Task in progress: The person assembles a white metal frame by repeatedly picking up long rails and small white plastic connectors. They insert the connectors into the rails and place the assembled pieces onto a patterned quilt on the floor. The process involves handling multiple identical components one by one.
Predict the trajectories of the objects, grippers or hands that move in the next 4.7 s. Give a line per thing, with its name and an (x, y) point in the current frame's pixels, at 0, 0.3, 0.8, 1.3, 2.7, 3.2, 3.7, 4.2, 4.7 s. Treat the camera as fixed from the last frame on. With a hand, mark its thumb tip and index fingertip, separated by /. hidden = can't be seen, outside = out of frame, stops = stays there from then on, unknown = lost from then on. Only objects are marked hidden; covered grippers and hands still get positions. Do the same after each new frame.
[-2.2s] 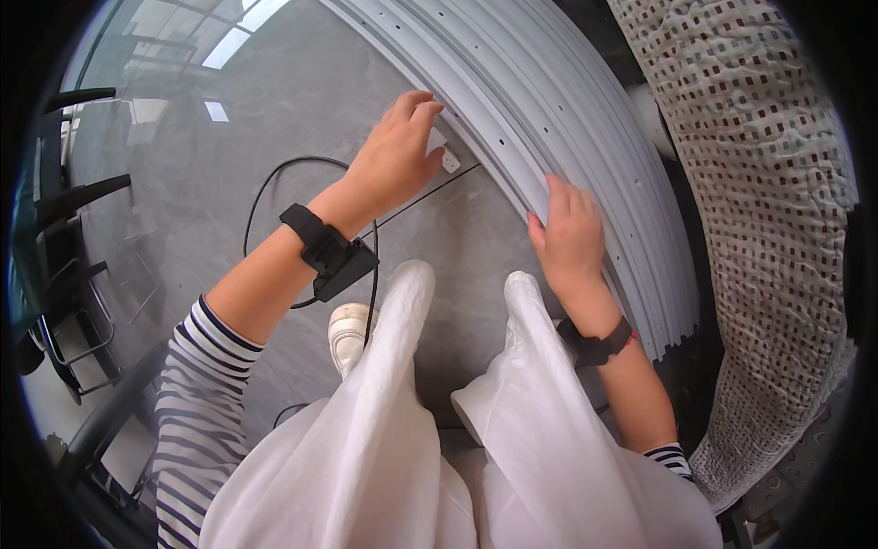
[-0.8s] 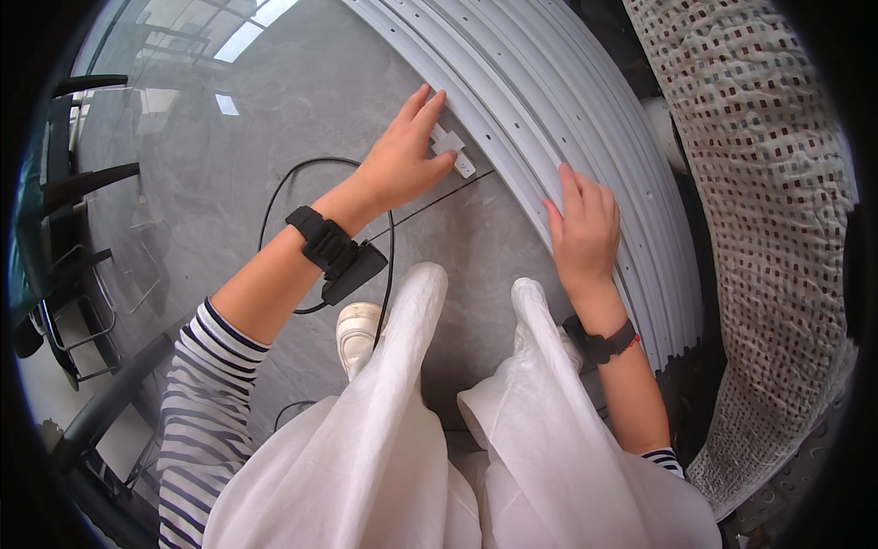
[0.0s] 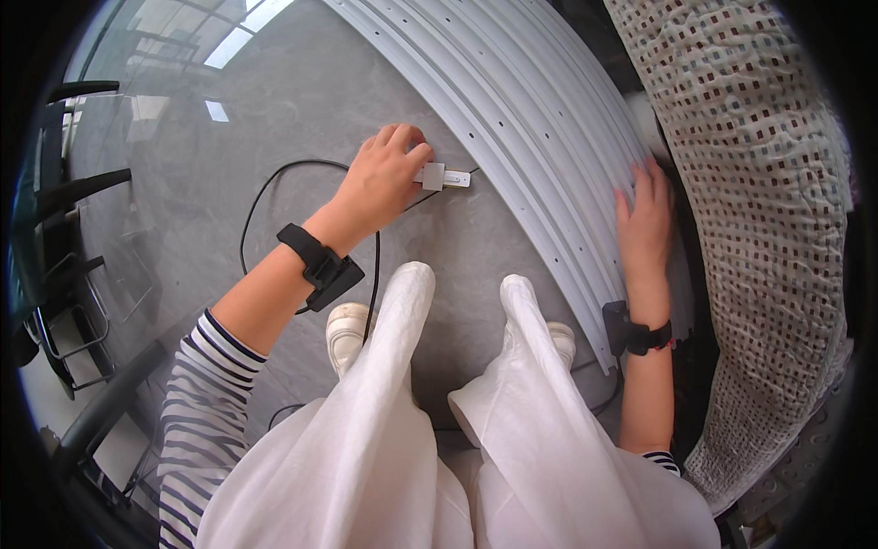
white plastic connector: (435, 177) (433, 178) (433, 175) (433, 175) (466, 234) (483, 257) (485, 275) (491, 287) (444, 240)
long white metal rail: hidden hidden (534, 162) (530, 235) (598, 347) (593, 356) (587, 355) (576, 350) (568, 335)
left hand: (411, 182)/(426, 159) (410, 185)/(425, 162) (421, 144)/(414, 114) (361, 71)/(361, 84) (476, 246)/(480, 230) (492, 282)/(495, 253) (501, 295)/(483, 265) (506, 300)/(489, 273) (464, 262)/(445, 235)
right hand: (624, 190)/(637, 170) (623, 185)/(633, 177) (632, 318)/(640, 316) (617, 364)/(631, 352) (536, 318)/(567, 295) (524, 334)/(555, 309) (514, 338)/(549, 321) (499, 336)/(536, 320) (524, 328)/(542, 302)

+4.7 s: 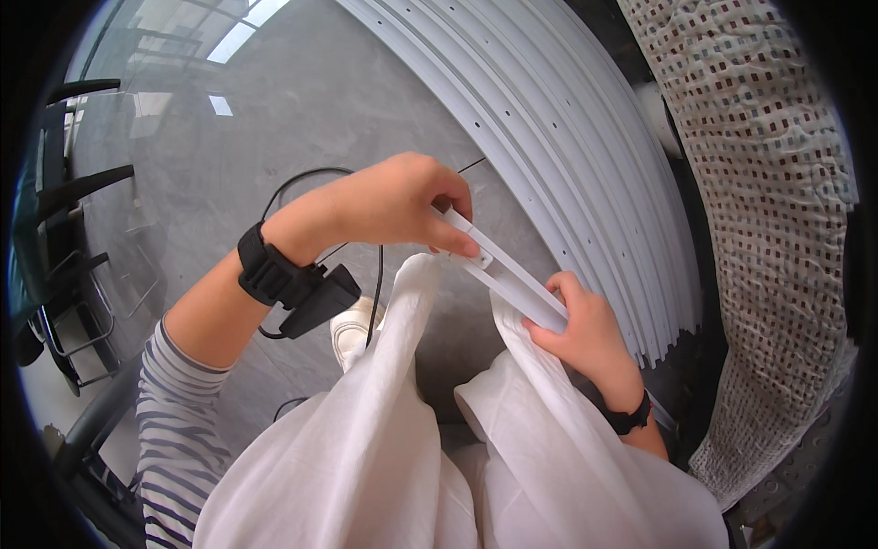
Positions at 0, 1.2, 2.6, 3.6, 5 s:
white plastic connector: (450, 231) outside hidden hidden hidden
long white metal rail: (576, 329) (506, 96) hidden hidden hidden
left hand: (471, 254)/(451, 226) (385, 155)/(389, 147) unknown
right hand: (531, 321)/(550, 295) (545, 182)/(570, 148) (543, 210)/(560, 180) (576, 210)/(587, 190) (619, 335)/(642, 317)

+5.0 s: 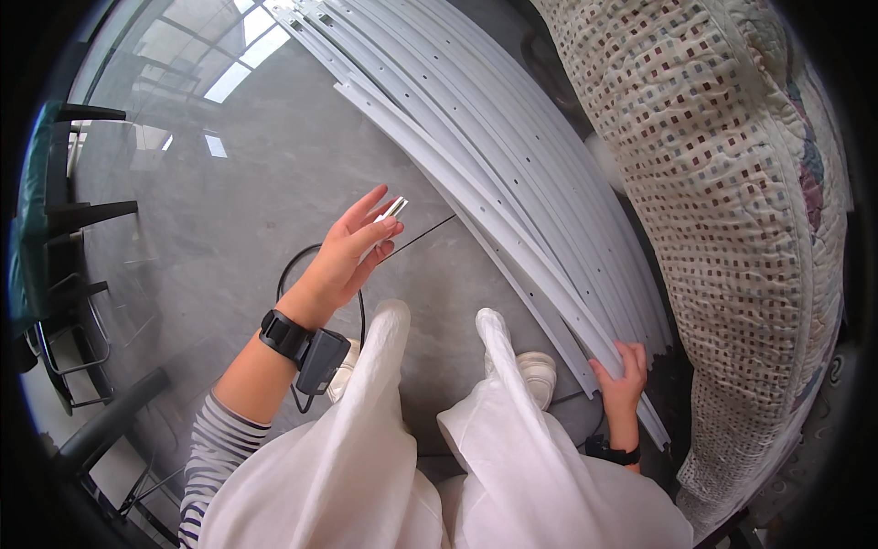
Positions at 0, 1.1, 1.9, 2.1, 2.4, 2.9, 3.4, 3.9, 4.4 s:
white plastic connector: (383, 224) (470, 357) (429, 277) (435, 283) (429, 288) (430, 286) (428, 286) (428, 287) (426, 301)
long white metal rail: (528, 254) (554, 373) (550, 381) (550, 383) (541, 388) stops
left hand: (391, 221)/(390, 192) (480, 371)/(497, 322) (435, 309)/(461, 261) (434, 314)/(459, 276) (421, 315)/(455, 279) (415, 312)/(450, 277) (415, 313)/(448, 278) (415, 316)/(449, 279) (414, 330)/(445, 294)
right hand: (593, 365)/(613, 346) (509, 358)/(517, 304) (494, 368)/(510, 338) (490, 371)/(505, 339) (483, 378)/(499, 343) (482, 377)/(498, 343) (481, 378)/(498, 345) stops

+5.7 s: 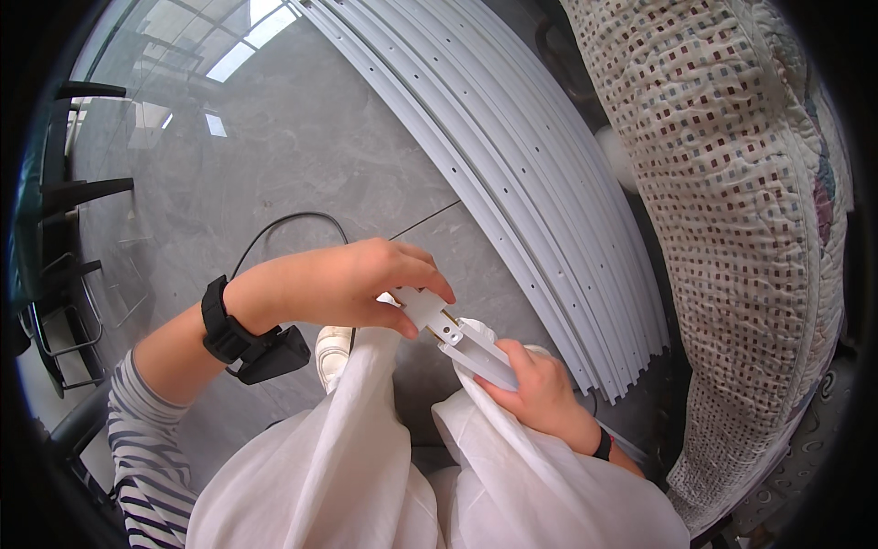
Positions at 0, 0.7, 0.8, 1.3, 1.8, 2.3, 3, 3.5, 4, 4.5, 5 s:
white plastic connector: (427, 310) (434, 325) (434, 328) (445, 321) (430, 275) (449, 290) (444, 308) (458, 313) (353, 176) (300, 13) (282, 7)
long white metal rail: (539, 391) (539, 389) (538, 389) (538, 384) (572, 386) (567, 379) (549, 383) (546, 379) (526, 329) (483, 199) (450, 166)
left hand: (415, 338)/(448, 304) (423, 351)/(445, 315) (424, 353)/(446, 317) (434, 347)/(458, 311) (427, 313)/(440, 257) (441, 324)/(459, 275) (432, 331)/(451, 296) (448, 338)/(468, 301) (347, 207)/(374, 172) (302, 83)/(296, 31) (429, 175)/(418, 128)
right hand: (478, 382)/(494, 346) (476, 379)/(492, 344) (474, 379)/(491, 344) (477, 370)/(497, 345) (518, 366)/(537, 344) (507, 362)/(528, 335) (491, 369)/(511, 342) (482, 360)/(507, 335) (537, 359)/(552, 334) (548, 331)/(570, 306) (476, 226)/(502, 194)

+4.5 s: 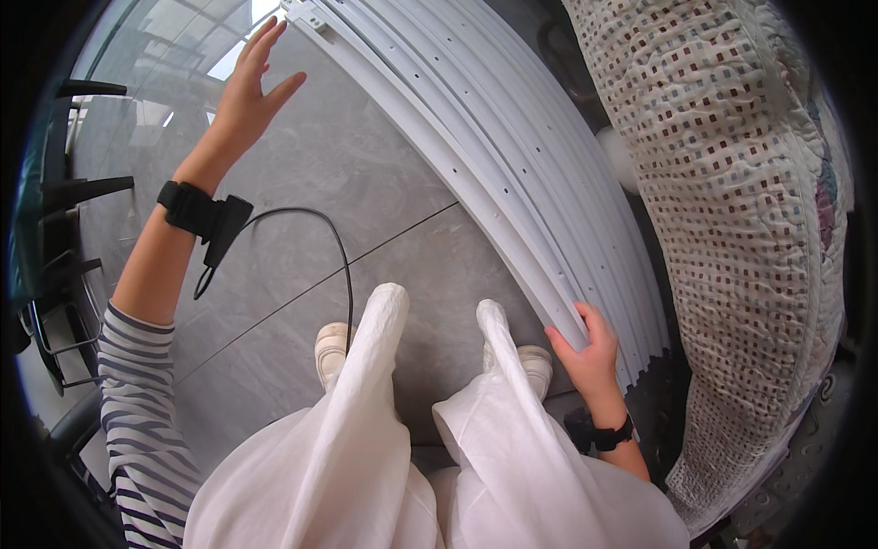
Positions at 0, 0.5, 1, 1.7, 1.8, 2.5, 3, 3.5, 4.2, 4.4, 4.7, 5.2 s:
white plastic connector: (299, 11) (282, 5) (280, 6) hidden hidden hidden outside stops
long white metal rail: (483, 199) (451, 165) (448, 156) (449, 157) (453, 158) (440, 152) stops
long white metal rail: hidden hidden hidden hidden hidden hidden hidden (527, 168) (489, 224) (463, 214) (455, 218) (504, 265)
left hand: (301, 82)/(295, 30) (429, 175)/(418, 127) (418, 150)/(414, 123) (420, 160)/(410, 121) (423, 161)/(411, 121) (436, 213)/(438, 174) (439, 216)/(444, 178) (366, 142)/(367, 104) unknown
right hand: (548, 332)/(570, 307) (477, 226)/(502, 194) (478, 208)/(491, 175) (477, 220)/(486, 189) (481, 218)/(491, 190) (574, 143)/(586, 115) (578, 135)/(588, 124) (561, 249)/(567, 225) (544, 344)/(551, 322) (541, 361)/(550, 341) (544, 366)/(558, 344) (562, 375)/(581, 352)

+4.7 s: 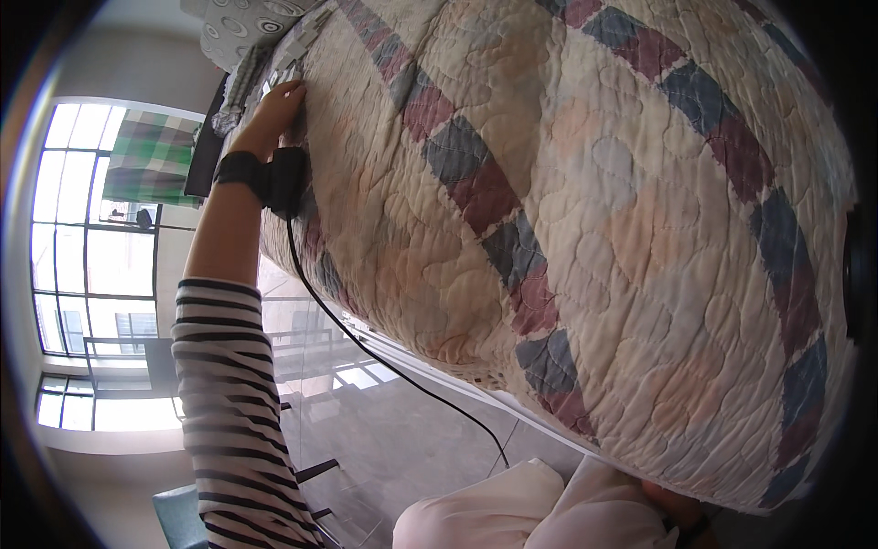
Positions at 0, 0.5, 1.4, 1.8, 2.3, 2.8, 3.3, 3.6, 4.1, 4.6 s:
white plastic connector: (285, 82) (282, 310) (454, 441) (424, 457) (441, 463) (477, 476) (481, 480) (489, 482) (500, 479) (480, 444)
long white metal rail: (528, 416) (592, 408) (532, 371) (541, 463) (613, 487) (621, 489) (620, 491) (617, 493) (624, 491) (573, 489)
left hand: (298, 98)/(295, 90) (283, 324)/(285, 306) (456, 441)/(460, 443) (421, 456)/(424, 447) (446, 468)/(450, 456) (485, 487)/(486, 472) (491, 495)/(486, 479) (499, 498)/(495, 480) (512, 494)/(501, 478) (476, 466)/(483, 448)
right hand: (651, 462)/(653, 442) (677, 455)/(682, 431) (552, 388)/(541, 365) (543, 472)/(525, 446) (596, 491)/(591, 468) (606, 495)/(607, 479) (605, 499)/(607, 484) (602, 499)/(603, 486) (606, 495)/(607, 481) (567, 481)/(568, 461)

